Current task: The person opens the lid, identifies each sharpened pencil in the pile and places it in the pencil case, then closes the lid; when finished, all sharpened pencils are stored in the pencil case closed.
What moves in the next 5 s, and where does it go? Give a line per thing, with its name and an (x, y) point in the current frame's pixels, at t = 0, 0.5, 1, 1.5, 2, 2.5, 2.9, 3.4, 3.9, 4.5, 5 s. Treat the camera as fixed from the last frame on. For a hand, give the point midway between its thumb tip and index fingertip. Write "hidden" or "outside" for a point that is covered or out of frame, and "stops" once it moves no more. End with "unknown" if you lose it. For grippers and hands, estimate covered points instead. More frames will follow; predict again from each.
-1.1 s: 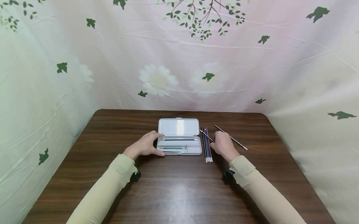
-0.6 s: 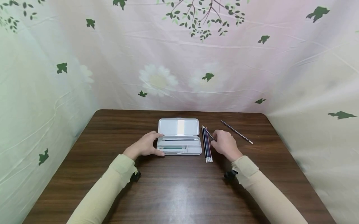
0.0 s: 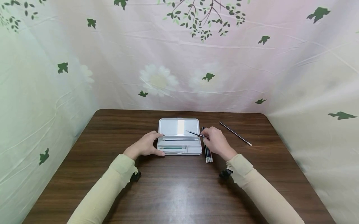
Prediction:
dark sharpened pencil: (201, 136) (184, 138) (179, 141) (180, 143) stops
dark sharpened pencil: (208, 145) (208, 145) (208, 145) (208, 145) (208, 145) (208, 145) (208, 145) (210, 146) (210, 145) (212, 139) (200, 136)
right hand: (206, 138) (193, 139) (184, 141) (187, 140) (209, 140) (211, 141) (211, 142) (212, 143) (212, 144) (215, 142) (205, 138)

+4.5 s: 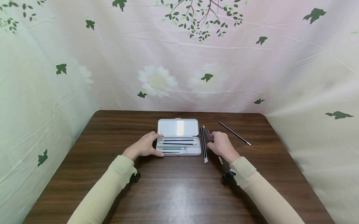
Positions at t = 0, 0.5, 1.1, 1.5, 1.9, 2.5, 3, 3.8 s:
dark sharpened pencil: (211, 139) (199, 136) (179, 139) stops
right hand: (214, 142) (204, 138) (190, 139) (182, 142) (185, 140) (199, 133) (199, 130) unknown

